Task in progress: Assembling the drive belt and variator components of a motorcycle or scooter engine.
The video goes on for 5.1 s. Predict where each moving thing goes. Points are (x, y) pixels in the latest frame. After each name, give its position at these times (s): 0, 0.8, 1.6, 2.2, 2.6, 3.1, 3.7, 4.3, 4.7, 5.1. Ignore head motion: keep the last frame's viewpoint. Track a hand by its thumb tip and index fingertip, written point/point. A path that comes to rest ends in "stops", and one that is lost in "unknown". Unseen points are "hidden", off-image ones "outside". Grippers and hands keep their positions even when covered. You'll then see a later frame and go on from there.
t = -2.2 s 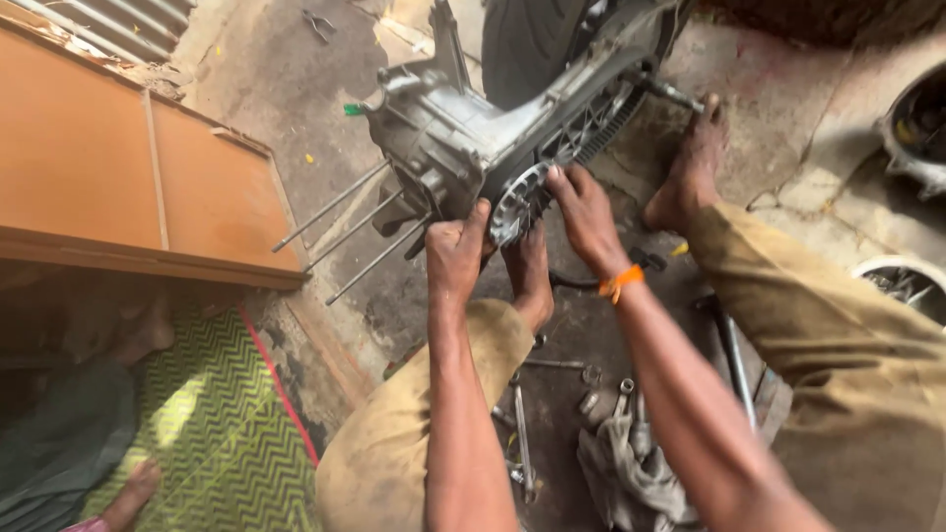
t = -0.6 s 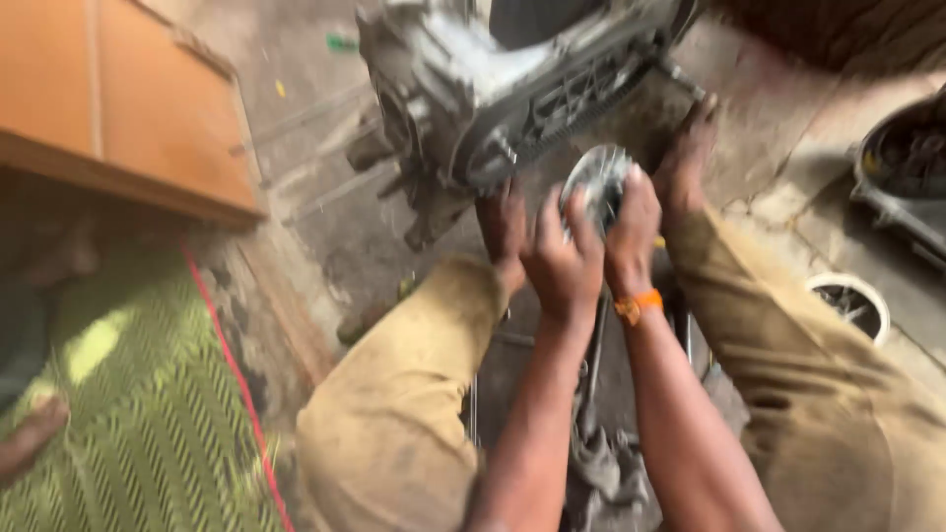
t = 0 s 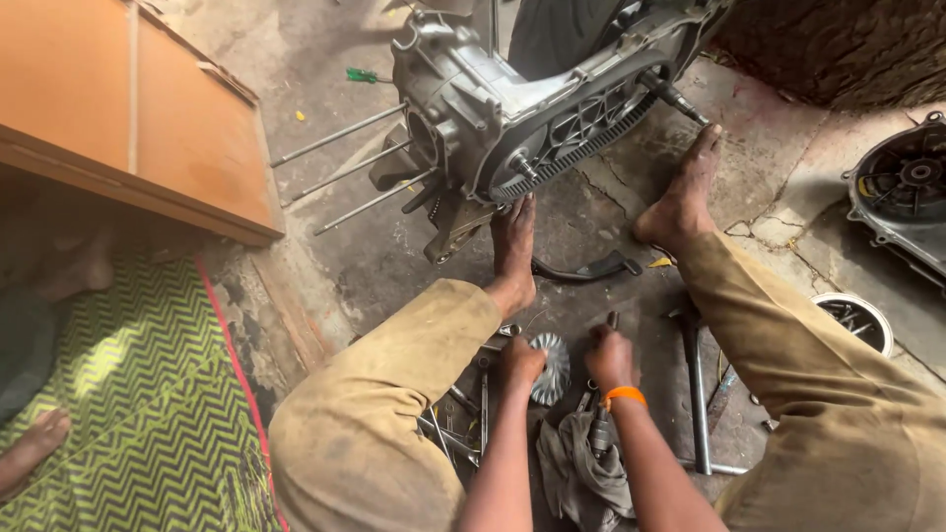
black toothed drive belt: (573, 145) (551, 161) (668, 245) (645, 236) stops
smooth silver variator pulley: (513, 163) (513, 163) (513, 163) (535, 159) (547, 163) (562, 161) (542, 170) (541, 189) (556, 241) (542, 375)
left hand: (545, 348)/(526, 342) (522, 234)/(506, 207) (530, 240)/(510, 228) (533, 200)/(519, 150) (529, 201)/(506, 164) (540, 195)/(518, 158) (544, 199)/(504, 172) (542, 218)/(506, 205) (559, 272)/(540, 234) (547, 398)/(532, 339)
right hand: (597, 342)/(594, 329) (567, 109)/(560, 110) (581, 248)/(595, 234) (560, 176)/(545, 167) (559, 158)/(547, 164) (574, 158)/(557, 157) (552, 181)/(540, 182) (571, 195)/(540, 192) (598, 238)/(577, 233) (609, 372)/(585, 333)

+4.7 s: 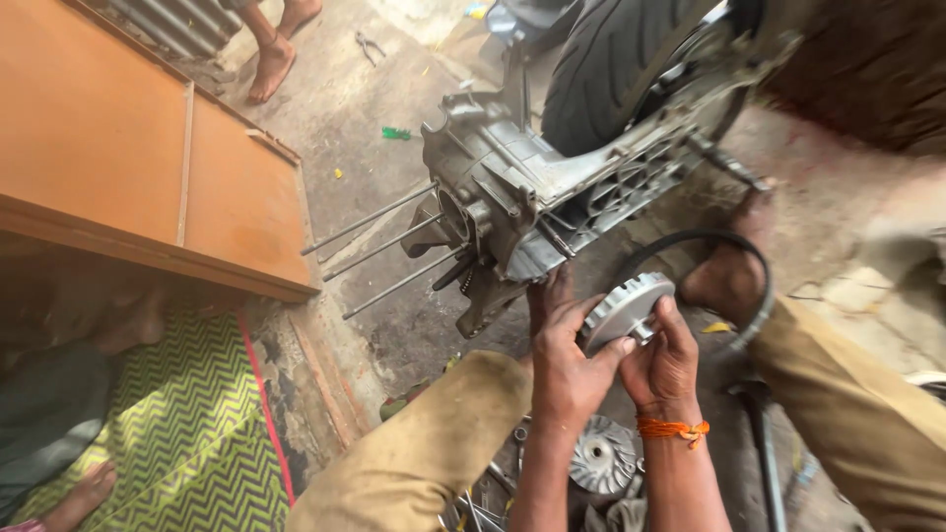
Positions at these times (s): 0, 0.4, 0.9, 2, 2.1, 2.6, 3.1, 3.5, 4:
smooth silver variator pulley: (627, 313) (632, 472) outside (429, 347) (426, 345) (426, 343) (435, 355) (440, 358) (330, 477)
small metal spacer ring: hidden hidden outside (708, 514) (708, 515) (705, 524) (692, 493) (680, 402) (600, 240)
left hand: (628, 343)/(606, 298) (620, 511)/(603, 440) outside (414, 387)/(411, 347) (414, 388)/(417, 342) (411, 383)/(415, 350) (423, 394)/(418, 348) (426, 392)/(424, 356) (209, 518)/(228, 492)
right hand: (672, 300)/(647, 292) (702, 497)/(668, 439) outside (727, 525)/(726, 498) (729, 526)/(734, 507) (722, 526)/(736, 521) (706, 496)/(707, 481) (685, 427)/(687, 389) (596, 253)/(611, 232)

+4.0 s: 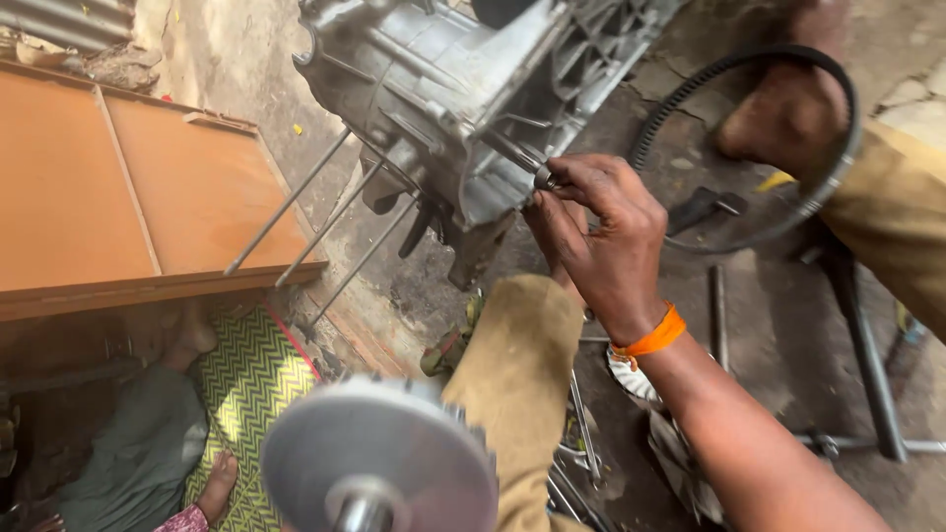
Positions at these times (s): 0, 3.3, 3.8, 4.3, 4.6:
smooth silver variator pulley: (378, 465) (396, 458) (350, 504) outside outside
small metal spacer ring: (544, 177) (491, 148) (503, 116) (498, 128) (498, 128)
left hand: outside/(285, 511) (234, 185)/(264, 193) unknown
right hand: (545, 196)/(555, 161) (495, 173)/(511, 143) (503, 149)/(518, 115) (528, 200)/(539, 148) (534, 220)/(560, 163)

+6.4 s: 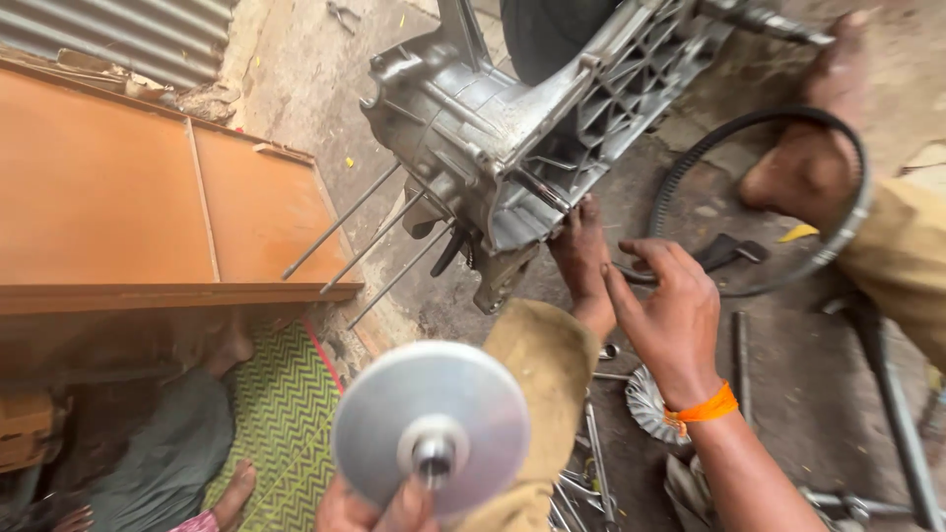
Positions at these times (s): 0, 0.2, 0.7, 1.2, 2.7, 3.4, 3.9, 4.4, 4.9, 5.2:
smooth silver variator pulley: hidden (448, 417) (471, 422) (477, 417) (483, 429) (510, 458) (640, 348) (674, 379) (671, 373) (681, 370)
right hand: (610, 268)/(625, 244) (617, 315)/(626, 296) (539, 438)/(530, 359) (518, 454)/(534, 354) (517, 471)/(525, 440) (532, 481)/(544, 388) (621, 370)/(633, 328) (664, 382)/(693, 362) (664, 378)/(702, 348) (690, 362)/(736, 327)

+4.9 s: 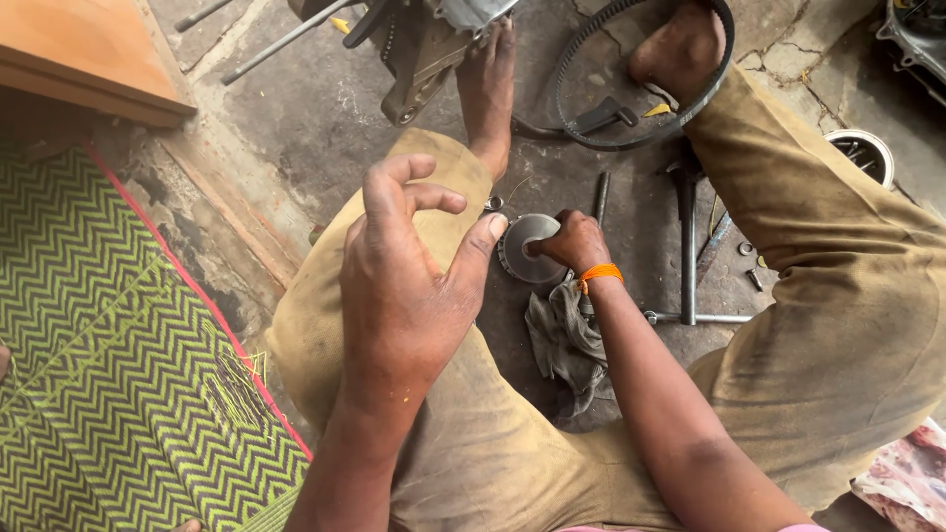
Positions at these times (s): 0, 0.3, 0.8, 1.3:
left hand: (495, 222)/(425, 160) (498, 220)/(428, 166) (507, 233)/(449, 192) (525, 252)/(501, 234)
right hand: (529, 251)/(556, 227) (548, 238)/(580, 213) (550, 241)/(570, 232) (533, 253)/(555, 250)

